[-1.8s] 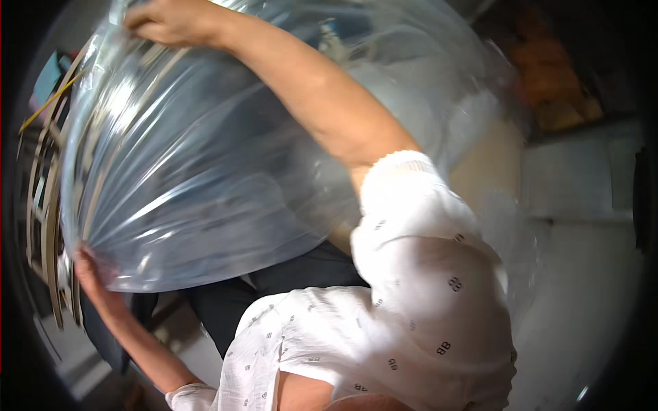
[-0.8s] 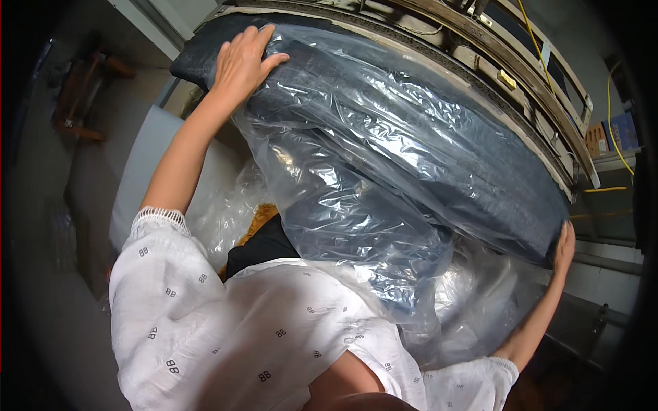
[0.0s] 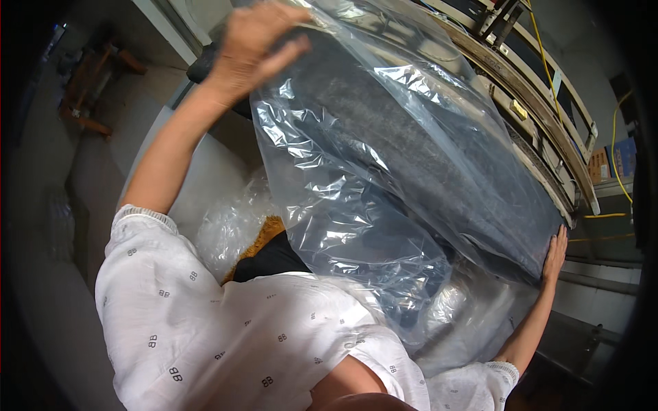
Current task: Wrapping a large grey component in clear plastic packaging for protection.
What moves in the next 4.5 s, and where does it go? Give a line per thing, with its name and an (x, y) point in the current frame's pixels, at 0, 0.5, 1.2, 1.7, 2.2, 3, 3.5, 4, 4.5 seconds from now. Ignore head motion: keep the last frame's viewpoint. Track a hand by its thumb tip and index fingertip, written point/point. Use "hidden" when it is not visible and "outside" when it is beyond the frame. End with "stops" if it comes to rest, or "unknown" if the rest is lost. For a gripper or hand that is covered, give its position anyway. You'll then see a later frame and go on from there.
large clear plastic sheet: (375, 185) (384, 190) (381, 187) (402, 181) (373, 157) (413, 140) stops
large clear plastic sheet: hidden hidden hidden (174, 209) (161, 225) (178, 223) (436, 313) (454, 350) (421, 302)
left hand: (292, 42)/(290, 5) (293, 64)/(280, 39) (245, 38)/(239, 33) (190, 159)/(183, 161) (171, 175)/(171, 170) (229, 218)/(233, 208) (423, 347)/(463, 330) (508, 269)/(508, 266) (297, 116)/(321, 111)
right hand: (555, 239)/(562, 225) (556, 249)/(562, 234) (564, 227)/(570, 218) (537, 212)/(537, 218) (485, 133)/(477, 135) (232, 182)/(241, 185) outside outside (549, 351)/(548, 342)

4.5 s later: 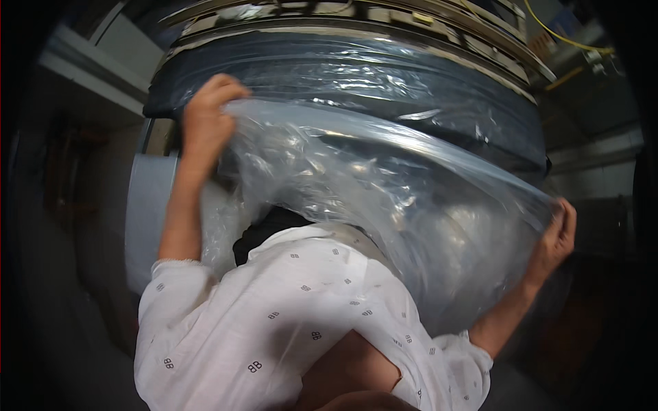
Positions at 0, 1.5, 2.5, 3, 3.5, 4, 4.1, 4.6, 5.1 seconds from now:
large clear plastic sheet: (360, 82) (360, 82) (360, 82) (360, 82) (385, 133) (383, 124) (379, 127) (369, 123) (374, 119)
large clear plastic sheet: (391, 195) (296, 134) (295, 141) (378, 132) (379, 139) (375, 133) (373, 135) (365, 131) (370, 127)
left hand: (235, 99)/(250, 88) (204, 48)/(202, 50) (192, 42)/(191, 42) (172, 51)/(173, 48) (120, 86)/(121, 85) (125, 85)/(130, 82) (136, 73)/(138, 73) (169, 43)/(167, 44) (168, 49)/(171, 52)
right hand: (565, 213)/(560, 206) (505, 142)/(508, 149) (537, 197)/(536, 194) (539, 132)/(541, 137) (507, 97)/(510, 97) (553, 65)/(552, 66) (543, 67)/(542, 70) (516, 76)/(518, 78) (525, 80)/(530, 89)

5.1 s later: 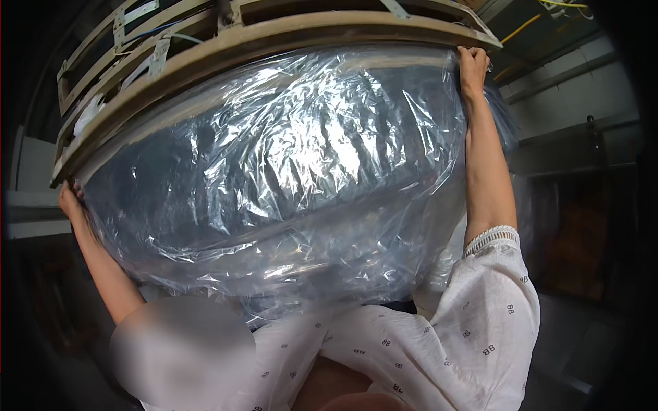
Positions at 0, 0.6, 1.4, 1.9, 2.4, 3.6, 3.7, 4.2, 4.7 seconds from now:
large clear plastic sheet: (293, 185) (302, 187) (405, 270) (354, 284) (424, 251) (154, 316) stops
large clear plastic sheet: (293, 190) (298, 190) (368, 267) (343, 290) (381, 259) (224, 252) (222, 253) (206, 257) (313, 311)
left hand: (67, 178)/(71, 177) (44, 202)/(47, 197) (223, 194)/(222, 193) unknown
right hand: (462, 46)/(470, 53) (457, 69)/(460, 74) (466, 179)/(466, 173) (465, 239)/(464, 235) (599, 153)/(604, 149) (158, 162)/(158, 132) (131, 200)/(126, 170) (172, 151)/(155, 150) (575, 280)/(582, 269)

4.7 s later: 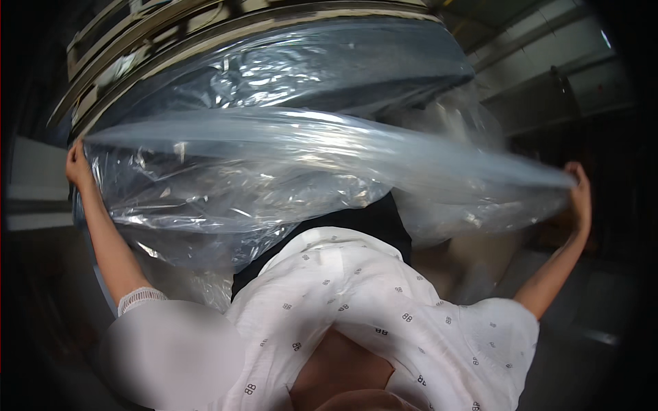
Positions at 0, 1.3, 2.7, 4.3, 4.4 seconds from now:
large clear plastic sheet: (298, 77) (297, 120) (286, 148) (280, 135) (278, 135)
large clear plastic sheet: (308, 170) (312, 157) (301, 153) (286, 130) (285, 131)
right hand: (563, 179)/(566, 169) (424, 68)/(428, 61) (430, 39)/(428, 41) (410, 8)/(410, 10) (407, 8)/(409, 9)

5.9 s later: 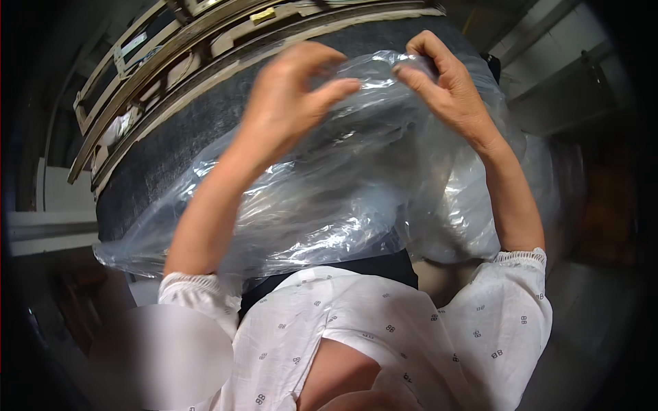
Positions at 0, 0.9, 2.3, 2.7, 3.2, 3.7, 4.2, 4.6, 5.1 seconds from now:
large clear plastic sheet: (319, 180) (354, 155) (209, 155) (209, 155) (209, 155) (302, 159) (301, 170) (281, 182) (267, 187)
large clear plastic sheet: (314, 195) (344, 196) (195, 228) (222, 204) (306, 178) (304, 207) (300, 199) (283, 206) (275, 209)
left hand: (354, 87)/(341, 62) (97, 240)/(101, 238) (114, 177)/(113, 177) (115, 179)/(113, 178) (107, 195)/(107, 193) (102, 225)/(101, 225) (102, 227)/(100, 226) (86, 270)/(84, 265) (93, 283)/(92, 279)
right hand: (401, 68)/(415, 61) (527, 7)/(528, 3) (128, 187)/(123, 177) (482, 131)/(456, 99) (532, 105)/(527, 108) (452, 116)/(461, 113) (420, 53)/(424, 54) (385, 38)/(391, 35) outside

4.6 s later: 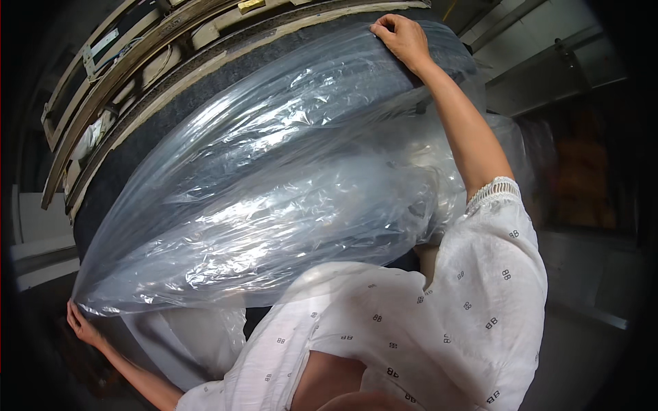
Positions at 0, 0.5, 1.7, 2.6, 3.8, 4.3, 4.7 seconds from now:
large clear plastic sheet: (283, 180) (273, 186) (265, 146) (277, 202) (334, 199) (312, 196) (351, 144)
large clear plastic sheet: (283, 206) (275, 209) (266, 155) (272, 215) (365, 193) (332, 214) (344, 178)
left hand: (72, 307)/(69, 301) (82, 320)/(80, 315) (62, 217)/(64, 214) (69, 338)/(70, 335) (335, 69)/(336, 65) (132, 147)/(129, 134) (83, 244)/(82, 240)
right hand: (375, 28)/(380, 26) outside outside (346, 53)/(342, 52) (388, 67)/(393, 64) (492, 170)/(494, 160) (544, 14)/(549, 14)

